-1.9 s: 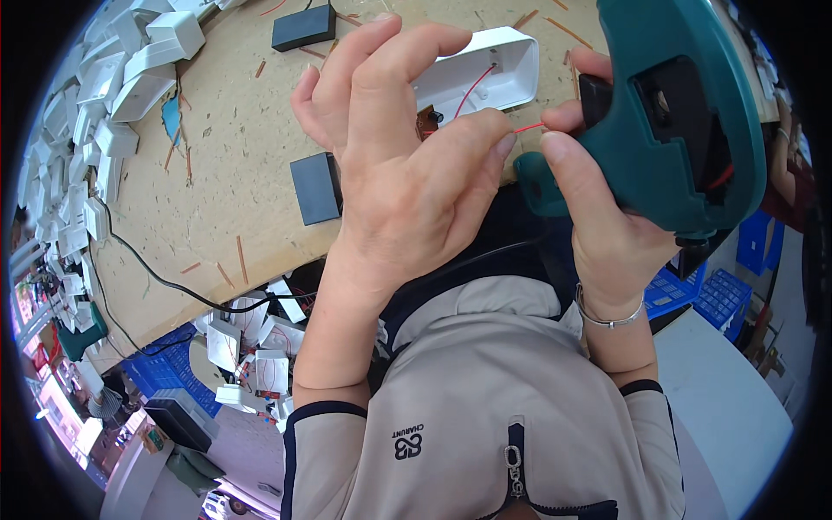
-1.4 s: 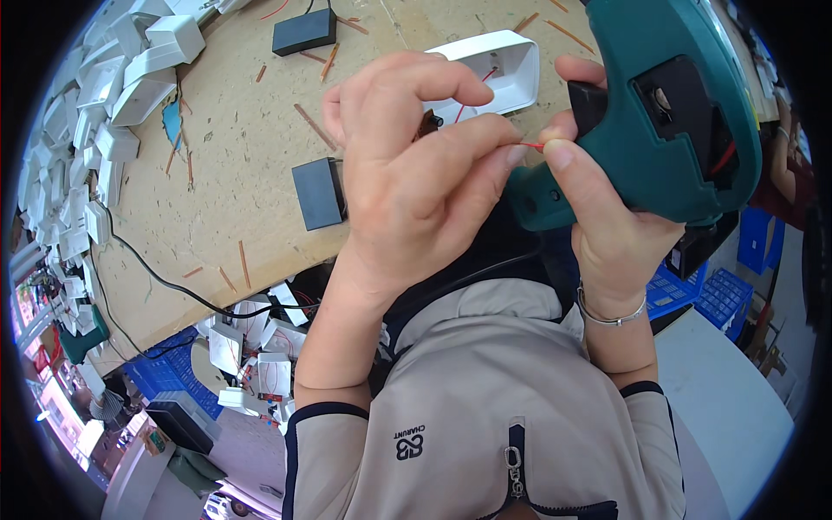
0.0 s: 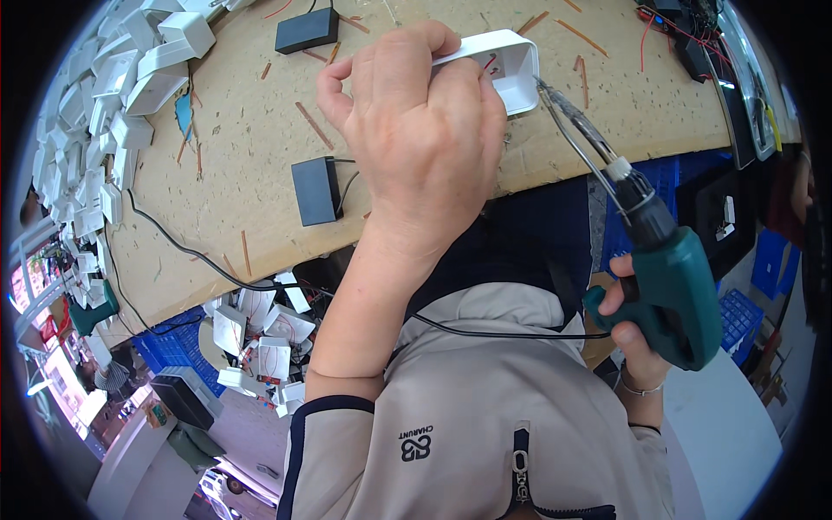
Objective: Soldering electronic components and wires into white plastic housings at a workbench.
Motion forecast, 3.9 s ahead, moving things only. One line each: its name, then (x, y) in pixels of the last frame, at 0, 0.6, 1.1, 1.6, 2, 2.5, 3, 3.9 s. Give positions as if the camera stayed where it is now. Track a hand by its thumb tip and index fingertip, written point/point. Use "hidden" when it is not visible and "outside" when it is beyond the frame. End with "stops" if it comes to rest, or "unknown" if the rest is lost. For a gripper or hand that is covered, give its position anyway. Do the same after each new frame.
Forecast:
green soldering gun: (670, 279) (651, 243) (649, 234) (650, 233) (650, 234) (651, 239) (651, 240) (742, 254)
black box wired to circuit board: (316, 191) (317, 190) (315, 191) (314, 191) (314, 191) (315, 190) (328, 180) (347, 167)
right hand: (616, 333)/(636, 256) (599, 302)/(618, 224) (591, 288)/(609, 238) (588, 290)/(609, 240) (588, 288)/(608, 237) (591, 295)/(615, 226) (587, 297)/(611, 228) (728, 304)/(712, 200)

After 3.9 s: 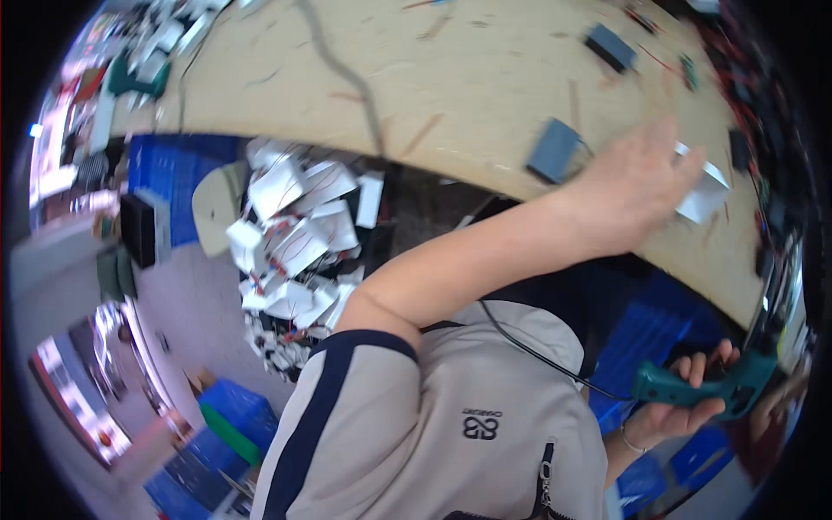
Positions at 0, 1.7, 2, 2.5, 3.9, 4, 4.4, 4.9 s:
green soldering gun: (734, 383) (743, 371) (742, 359) (741, 353) (746, 280) (740, 268) (728, 256) (733, 282)
white plastic housing: hidden outside outside (663, 163) (671, 166) stops
black box wired to circuit board: (610, 48) (610, 48) (610, 48) (610, 48) (559, 8) outside (531, 135) (536, 139)
left hand: (654, 193)/(684, 147) outside outside (655, 165)/(655, 105) unknown
right hand: (716, 408)/(732, 344) (714, 395)/(735, 327) (715, 388)/(733, 327) (714, 383)/(731, 318) (733, 318)/(728, 237) (732, 302)/(722, 220) (728, 278)/(708, 209) (724, 306)/(718, 234)

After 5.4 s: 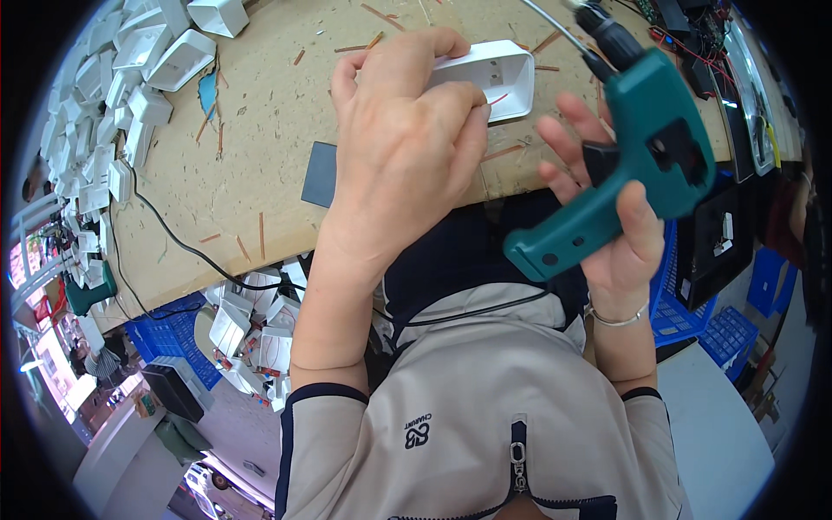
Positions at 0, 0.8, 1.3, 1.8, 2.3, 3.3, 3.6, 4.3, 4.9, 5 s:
green soldering gun: (653, 140) (690, 264) (689, 257) (690, 280) (651, 264) (636, 234) (639, 233) (635, 234) (639, 240) (639, 241)
black box wired to circuit board: (321, 174) (311, 149) (318, 175) (318, 177) (319, 174) stops
left hand: (470, 109)/(469, 98) (441, 167)/(443, 149) (472, 149)/(486, 148) (462, 121)/(468, 125) (463, 93)/(460, 92) (475, 94)/(467, 95) (476, 93)/(468, 92) (475, 91)/(469, 87) (477, 94)/(468, 87) (480, 91)/(476, 82)
right hand: (646, 184)/(604, 97) (650, 316)/(661, 215) (653, 310)/(657, 209) (643, 325)/(660, 228) (606, 311)/(628, 226) (587, 282)/(611, 212) (584, 283)/(607, 227) (575, 290)/(600, 230) (579, 295)/(608, 226) (579, 296)/(607, 226)

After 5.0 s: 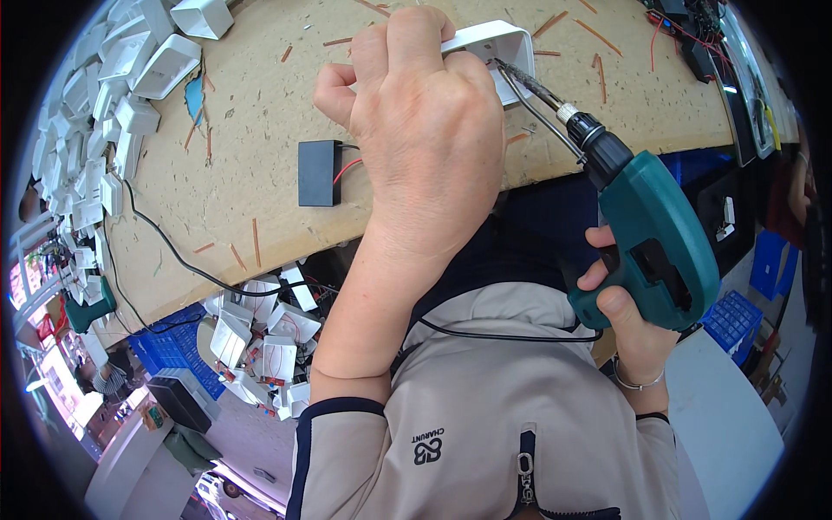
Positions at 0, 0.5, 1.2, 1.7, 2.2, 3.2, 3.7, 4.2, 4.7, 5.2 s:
green soldering gun: (654, 231) (656, 232) (699, 267) (694, 258) (696, 229) (702, 219) (698, 244) (664, 252) (668, 242) (693, 234)
white plastic housing: (474, 66) (474, 66) (458, 71) (458, 71) (458, 71) (458, 71) (467, 66) stops
black box wired to circuit board: (320, 173) (319, 173) (312, 179) (315, 152) (324, 176) (333, 173) stops
left hand: (485, 79)/(479, 70) (490, 66)/(485, 52) (303, 172)/(289, 151) (396, 191)/(394, 183) (476, 231)/(494, 204) (486, 120)/(502, 105) (477, 87)/(471, 76) (472, 73)/(464, 74) (464, 66)/(457, 66) (467, 73)/(464, 65)
right hand: (595, 291)/(619, 217) (598, 290)/(627, 216) (664, 328)/(670, 223) (658, 321)/(665, 214) (676, 305)/(647, 192) (689, 284)/(656, 180) (671, 306)/(658, 204) (630, 315)/(627, 219) (634, 304)/(630, 211) (663, 307)/(644, 196)

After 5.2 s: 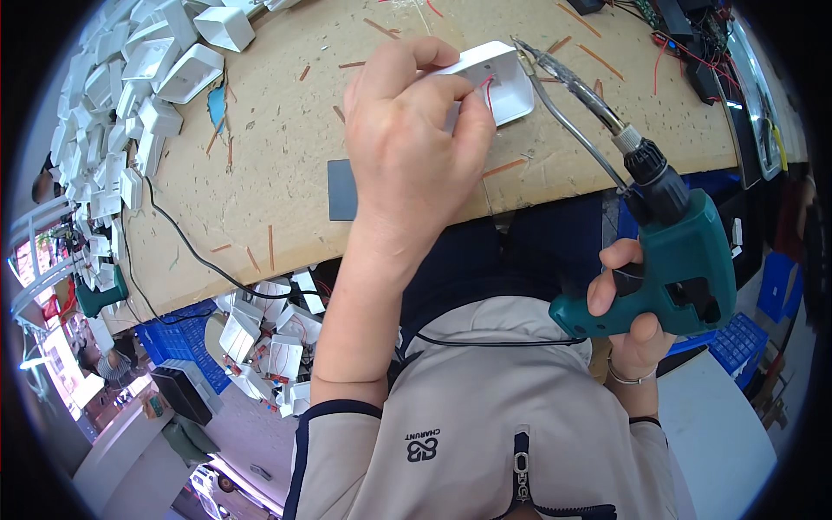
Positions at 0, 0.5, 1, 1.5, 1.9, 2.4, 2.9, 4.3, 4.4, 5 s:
green soldering gun: (682, 260) (674, 273) (602, 170) (618, 178) (681, 205) (636, 75) (644, 115) (656, 216) stops
black box wired to circuit board: (343, 190) (349, 192) (352, 189) (358, 191) (363, 182) (362, 172) stops
left hand: (471, 102)/(468, 94) (465, 92)/(461, 93) (464, 94)/(459, 87) (466, 100)/(461, 92) (466, 92)/(462, 84) (476, 92)/(472, 82) (467, 91)/(466, 83) (464, 87)/(464, 79) (469, 91)/(465, 82) (461, 86)/(463, 76)
right hand: (646, 330)/(639, 222) (638, 327)/(643, 232) (641, 218)/(543, 137) (654, 243)/(547, 141) (682, 275)/(622, 165) (674, 108)/(579, 54) (686, 159)/(591, 81) (617, 273)/(618, 204) (617, 272)/(620, 203) (611, 272)/(625, 211)

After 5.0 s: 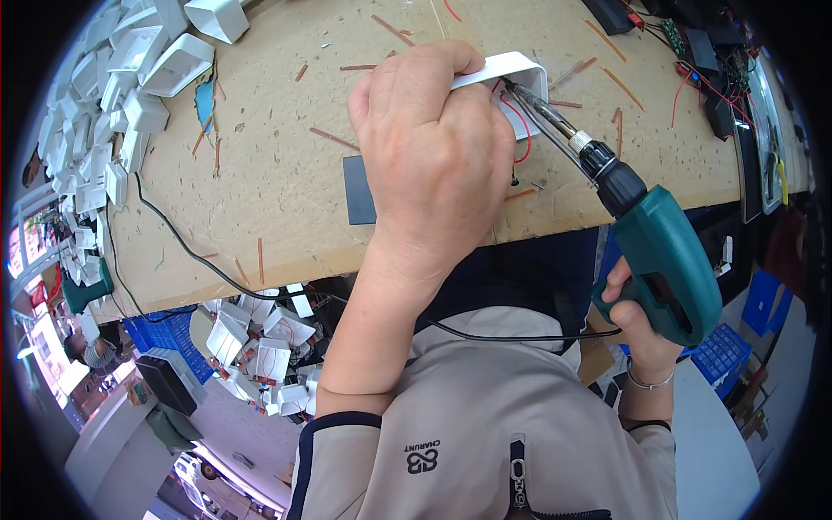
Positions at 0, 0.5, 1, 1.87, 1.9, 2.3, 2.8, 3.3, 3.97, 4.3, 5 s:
green soldering gun: (663, 253) (660, 257) (663, 263) (671, 290) (673, 293) (696, 309) (719, 311) (731, 267) (717, 254) (703, 252) (717, 267)
white plastic housing: (490, 96) (491, 97) (490, 97) (488, 95) (488, 96) (487, 102) (466, 100) (173, 396) (259, 384) (267, 394) hidden
black box wired to circuit board: (359, 190) (360, 190) (360, 190) (358, 189) (358, 190) (358, 193) (358, 205) (211, 386) (267, 370) (272, 385) hidden
left hand: (477, 103)/(481, 93) (478, 104)/(481, 97) (479, 102)/(481, 95) (482, 108)/(478, 99) (482, 108)/(478, 99) (486, 120)/(479, 105) (409, 118)/(389, 83) (189, 401)/(181, 376) (256, 396)/(265, 396) (244, 400)/(251, 398) (158, 143)/(136, 119)
right hand: (610, 309)/(629, 245) (605, 315)/(627, 247) (602, 320)/(628, 245) (624, 345)/(633, 259) (626, 350)/(632, 264) (656, 362)/(661, 263) (694, 345)/(695, 253) (706, 312)/(703, 204) (689, 308)/(685, 185) (681, 298)/(664, 192) (691, 311)/(688, 216)

